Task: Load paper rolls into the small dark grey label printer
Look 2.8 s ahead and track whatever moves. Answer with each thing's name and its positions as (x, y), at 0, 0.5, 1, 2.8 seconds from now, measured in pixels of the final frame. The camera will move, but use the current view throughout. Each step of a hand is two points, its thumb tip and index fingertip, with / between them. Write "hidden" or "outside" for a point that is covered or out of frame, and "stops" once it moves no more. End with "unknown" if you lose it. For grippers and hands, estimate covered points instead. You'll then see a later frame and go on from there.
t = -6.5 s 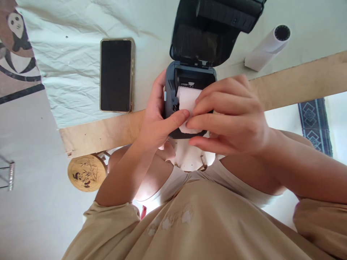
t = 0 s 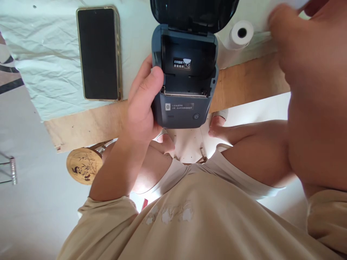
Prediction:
white paper roll with wide black core: hidden hidden (209, 57) (189, 107)
left hand: (160, 56)/(176, 50) (161, 55)/(178, 50) (163, 62)/(177, 55) (182, 104)/(168, 52)

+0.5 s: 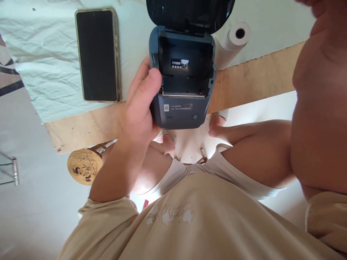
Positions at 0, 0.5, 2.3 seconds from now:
white paper roll with wide black core: hidden (207, 58) (187, 108)
left hand: (158, 57)/(175, 51) (160, 64)/(175, 56) (181, 105)/(166, 53)

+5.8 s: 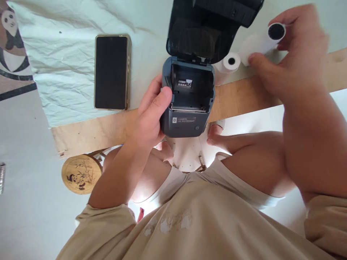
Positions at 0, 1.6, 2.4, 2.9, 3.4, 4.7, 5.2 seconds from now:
white paper roll with narrow core: (227, 66) hidden (189, 96) (189, 96) (193, 98) (186, 122) (186, 122)
left hand: (168, 83)/(183, 81) (169, 82)/(183, 77) (182, 106)/(180, 85) (186, 113)/(179, 77) (191, 119)/(174, 65) unknown

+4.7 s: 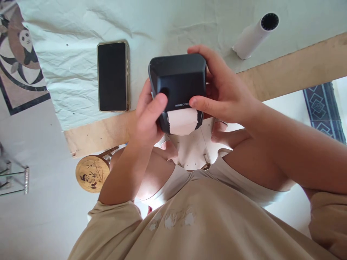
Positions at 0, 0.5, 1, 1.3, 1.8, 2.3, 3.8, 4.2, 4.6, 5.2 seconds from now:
dark grey label printer: (179, 92) (181, 92) (186, 94) (192, 98) (182, 92) (182, 93) stops
white paper roll with narrow core: (182, 119) (181, 118) (187, 90) (190, 95) (261, 32) (217, 66) hidden (219, 65) stops
white paper roll with wide black core: (256, 36) (256, 36) (256, 36) (256, 36) (256, 36) (256, 36) (183, 87) (183, 96) (187, 97) (186, 124)
right hand: (189, 104)/(187, 53) (192, 109)/(186, 59) (212, 70)/(206, 71) (197, 99)/(197, 93) (243, 60)/(240, 32) (211, 85)/(214, 55) (198, 86)/(195, 89) (187, 120)/(190, 118) (226, 55)/(201, 23) (198, 109)/(190, 82)

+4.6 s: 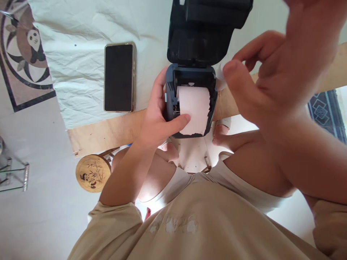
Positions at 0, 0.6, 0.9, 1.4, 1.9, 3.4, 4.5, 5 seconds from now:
dark grey label printer: (191, 97) (190, 98) (192, 100) (186, 101) (187, 104) stops
white paper roll with wide black core: (194, 100) (192, 127) (193, 128) (188, 134) (193, 133) (187, 133) stops
smartphone in clear case: (119, 77) (119, 77) (119, 77) (119, 77) (119, 77) (140, 99) stops
left hand: (190, 121)/(175, 69) (185, 114)/(178, 78) (186, 111)/(183, 85) (178, 113)/(179, 84) (146, 75)/(129, 56) (145, 127)/(119, 77) (85, 106)/(88, 107) (57, 84)/(76, 84)
right hand: (238, 60)/(214, 28) (205, 112)/(198, 85) (200, 114)/(193, 79) (194, 120)/(198, 63) (192, 115)/(193, 67) (189, 124)/(189, 71) stops

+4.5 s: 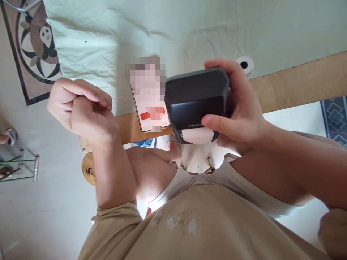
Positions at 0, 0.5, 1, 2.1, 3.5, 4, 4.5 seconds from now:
dark grey label printer: (196, 105) (196, 104) (196, 105) (195, 108) (200, 99) (206, 104) (194, 99)
white paper roll with wide black core: (197, 135) (198, 135) (197, 135) (197, 139) (202, 97) (209, 104) (332, 31)
smartphone in clear case: (149, 97) (149, 97) (149, 97) (133, 80) (134, 76) stops
left hand: (95, 102)/(98, 103) (69, 80)/(87, 80) (107, 102)/(106, 103) (149, 116)/(118, 74) (180, 93)/(196, 97) (195, 100)/(203, 89) (164, 85)/(192, 85)

